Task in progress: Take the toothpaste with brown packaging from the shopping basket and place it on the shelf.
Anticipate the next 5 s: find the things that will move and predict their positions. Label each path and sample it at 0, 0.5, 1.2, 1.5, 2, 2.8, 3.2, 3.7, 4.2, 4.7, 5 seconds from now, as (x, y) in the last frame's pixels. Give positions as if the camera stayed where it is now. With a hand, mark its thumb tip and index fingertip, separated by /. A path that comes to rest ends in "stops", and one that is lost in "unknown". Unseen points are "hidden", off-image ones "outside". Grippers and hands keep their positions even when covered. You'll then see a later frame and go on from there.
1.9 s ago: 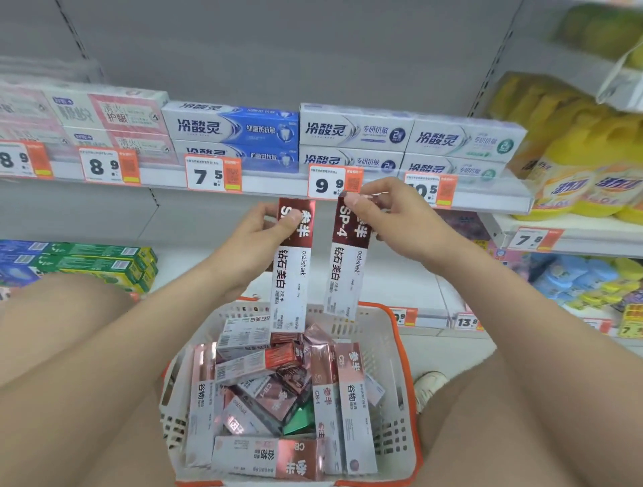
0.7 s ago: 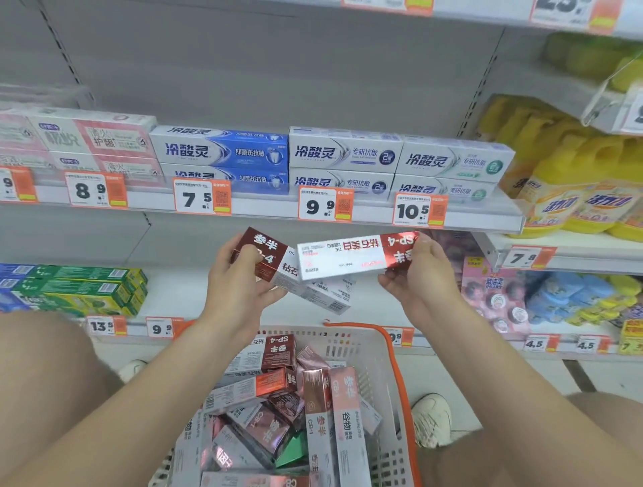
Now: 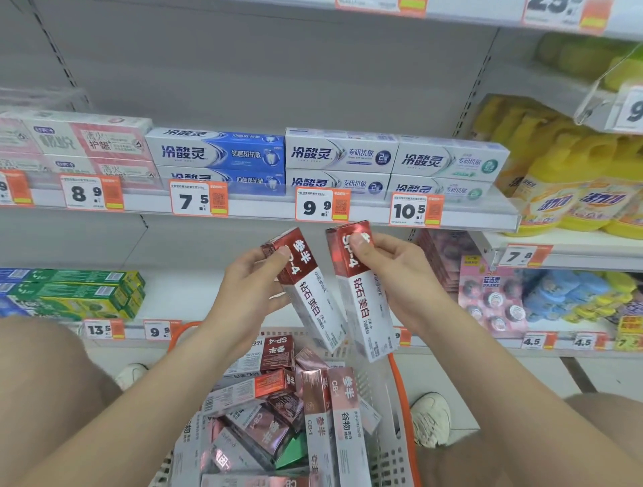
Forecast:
dark brown and white SP-4 toothpaste box: (309, 289) (321, 299) (372, 272) (381, 279) (396, 300) (428, 305) stops
dark brown and white SP-4 toothpaste box: (362, 291) (346, 293) (380, 292) (387, 293) (402, 313) (433, 317) stops
dark brown and white SP-4 toothpaste box: (245, 392) (245, 392) hidden hidden hidden hidden hidden (270, 401) (257, 354) (275, 347) (282, 331)
dark brown and white SP-4 toothpaste box: hidden hidden hidden hidden hidden hidden hidden (278, 375) (296, 348) (316, 318) (308, 320)
left hand: (287, 251)/(290, 254) (323, 268)/(307, 256) (356, 306)/(356, 299) (373, 310)/(368, 303) (379, 305)/(372, 300) (370, 305)/(379, 299) (291, 357)/(292, 350) (266, 433)/(274, 352) (275, 348)/(265, 332) (268, 325)/(279, 326) (279, 307)/(294, 312)
right hand: (354, 239)/(349, 243) (342, 244)/(327, 276) (371, 307)/(379, 266) (384, 305)/(387, 267) (404, 330)/(393, 295) (403, 321)/(396, 302) (348, 367)/(322, 344) (283, 430)/(285, 362) (270, 346)/(283, 318) (320, 318)/(310, 318) (309, 319)/(304, 310)

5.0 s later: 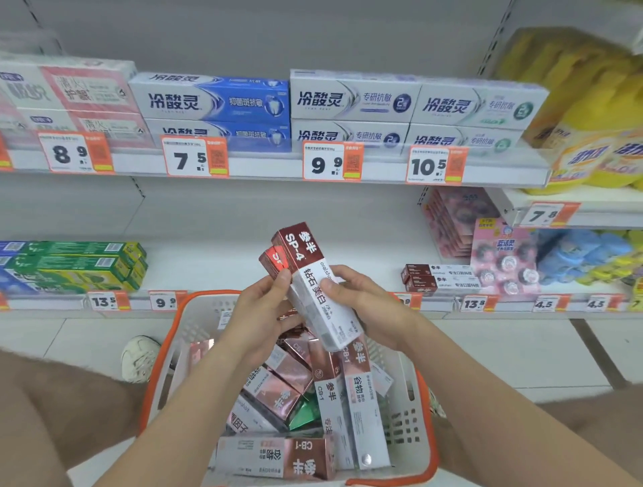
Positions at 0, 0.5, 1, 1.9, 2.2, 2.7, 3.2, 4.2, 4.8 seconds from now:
dark brown and white SP-4 toothpaste box: (296, 296) (414, 243) (427, 241) (427, 261) (430, 256) (434, 257) (425, 260) hidden (441, 266)
dark brown and white SP-4 toothpaste box: (320, 286) (408, 247) (437, 250) (434, 249) (439, 232) (461, 239) (448, 246) (454, 254) (446, 259)
left hand: (289, 273)/(303, 278) (362, 275)/(356, 259) (407, 263)/(397, 238) (402, 266)/(408, 251) (397, 264)/(399, 250) (406, 255)/(405, 251) (404, 254)/(407, 258) (388, 263)/(398, 254) (283, 338)/(286, 306)
right hand: (321, 285)/(314, 276) (404, 258)/(411, 234) (453, 256)/(430, 235) (433, 264)/(427, 247) (445, 246)/(446, 226) (465, 252)/(473, 240) (453, 253)/(448, 238) (430, 269)/(427, 250) (360, 330)/(346, 326)

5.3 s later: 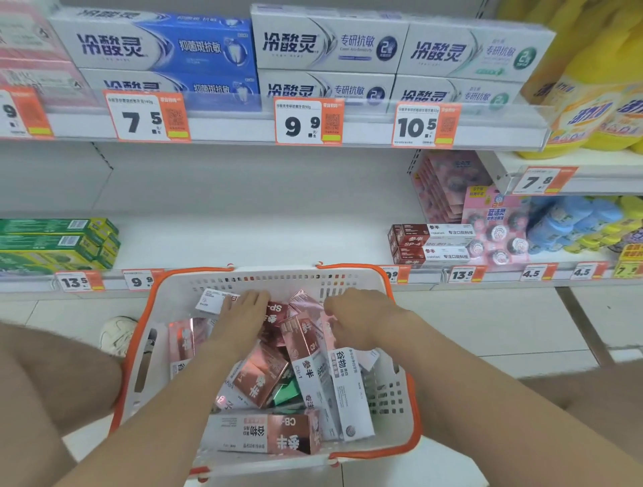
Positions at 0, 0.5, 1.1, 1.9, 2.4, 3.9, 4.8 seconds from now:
dark brown and white SP-4 toothpaste box: (246, 306) (317, 267) (423, 245) (433, 244) (435, 245) stops
left hand: (252, 323)/(268, 299) (315, 235)/(284, 232) (418, 233)/(399, 255) (406, 237)/(404, 249) (403, 240)/(409, 250) (405, 241)/(410, 244) (335, 287)/(336, 293)
right hand: (338, 321)/(330, 312) (343, 275)/(339, 254) (454, 250)/(439, 228) (467, 250)/(474, 219) (468, 259)/(466, 224) (474, 256)/(469, 223) (365, 300)/(362, 301)

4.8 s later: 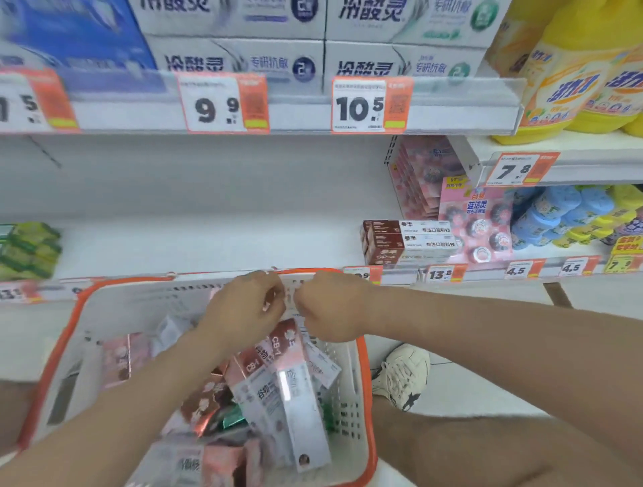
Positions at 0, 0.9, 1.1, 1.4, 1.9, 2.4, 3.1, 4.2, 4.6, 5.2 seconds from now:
rose-brown and white CB-1 toothpaste box: (297, 394) (278, 373) (283, 358) (276, 359) (279, 349) (250, 352) (210, 315) (280, 222) (300, 232) (315, 238)
rose-brown and white CB-1 toothpaste box: (261, 402) (233, 409) (224, 395) (224, 395) (232, 398) (211, 375) (190, 341) (284, 242) (302, 249) (319, 255)
left hand: (280, 298)/(283, 305) (222, 363)/(210, 338) (202, 329)/(194, 328) (207, 314)/(188, 329) (229, 336)/(220, 325) (181, 299)/(186, 310) (214, 351)/(211, 313) (235, 236)/(245, 232) (267, 248)/(270, 254) (250, 261)/(257, 250)
right hand: (312, 313)/(312, 313) (270, 405)/(300, 356) (272, 391)/(284, 354) (263, 392)/(276, 352) (276, 361)/(293, 335) (244, 358)/(244, 332) (184, 363)/(230, 321) (295, 257)/(281, 215) (317, 265)/(299, 229) (282, 244)/(273, 242)

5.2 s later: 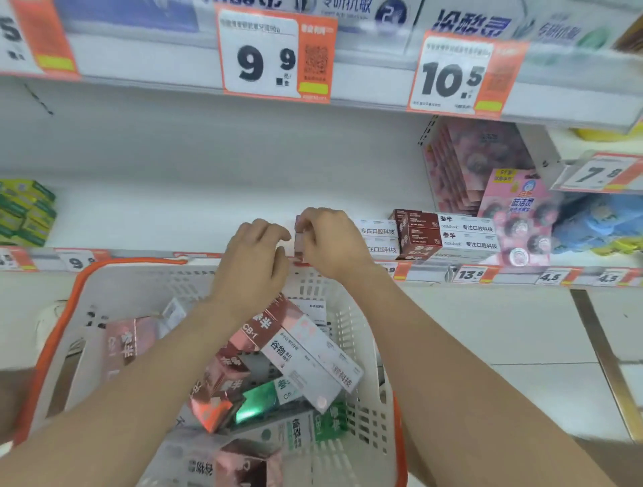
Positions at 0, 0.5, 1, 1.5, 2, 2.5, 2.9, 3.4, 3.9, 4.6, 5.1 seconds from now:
rose-brown and white CB-1 toothpaste box: (291, 359) (291, 359) (243, 343) (235, 333) (250, 310) (309, 166) (315, 176) (333, 192) (340, 191) stops
rose-brown and white CB-1 toothpaste box: (320, 344) (299, 325) (280, 322) (299, 295) (281, 300) (313, 190) (320, 195) (333, 208) (341, 208) stops
left hand: (276, 250)/(284, 238) (224, 353)/(229, 356) (252, 330)/(253, 327) (223, 318)/(238, 315) (263, 297)/(253, 274) (255, 217)/(239, 186) (277, 194)/(261, 170) (303, 214)/(302, 200) (301, 216)/(313, 203) (253, 257)/(259, 255) (159, 386)/(188, 336)
right hand: (312, 233)/(301, 229) (295, 408)/(317, 322) (253, 411)/(289, 338) (301, 321)/(288, 308) (283, 303)/(267, 304) (314, 218)/(340, 158) (333, 212)/(332, 165) (337, 208)/(344, 184) (349, 207)/(354, 181) (276, 261)/(280, 264) (249, 392)/(262, 372)

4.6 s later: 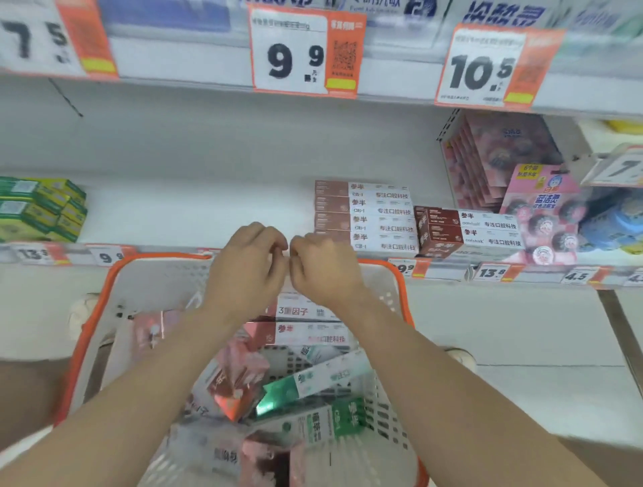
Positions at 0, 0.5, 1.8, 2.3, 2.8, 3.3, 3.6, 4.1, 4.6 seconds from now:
rose-brown and white CB-1 toothpaste box: (153, 336) (153, 336) (168, 389) (190, 335) (238, 302) (347, 188) (360, 159) (362, 173) (364, 175)
rose-brown and white CB-1 toothpaste box: (233, 454) (233, 454) (277, 361) (265, 320) (273, 303) (336, 203) (361, 179) (363, 191) (365, 192)
left hand: (277, 252)/(282, 250) (186, 376)/(213, 329) (194, 353)/(172, 328) (172, 285)/(172, 278) (223, 235)/(247, 253) (306, 184)/(304, 181) (314, 173)/(302, 158) (324, 189)/(330, 191) (236, 248)/(253, 243)
right hand: (299, 256)/(301, 260) (272, 384)/(283, 365) (259, 381)/(289, 338) (257, 324)/(265, 295) (272, 288)/(263, 279) (329, 216)/(341, 163) (364, 199)/(366, 147) (368, 215)/(361, 167) (274, 251)/(269, 257)

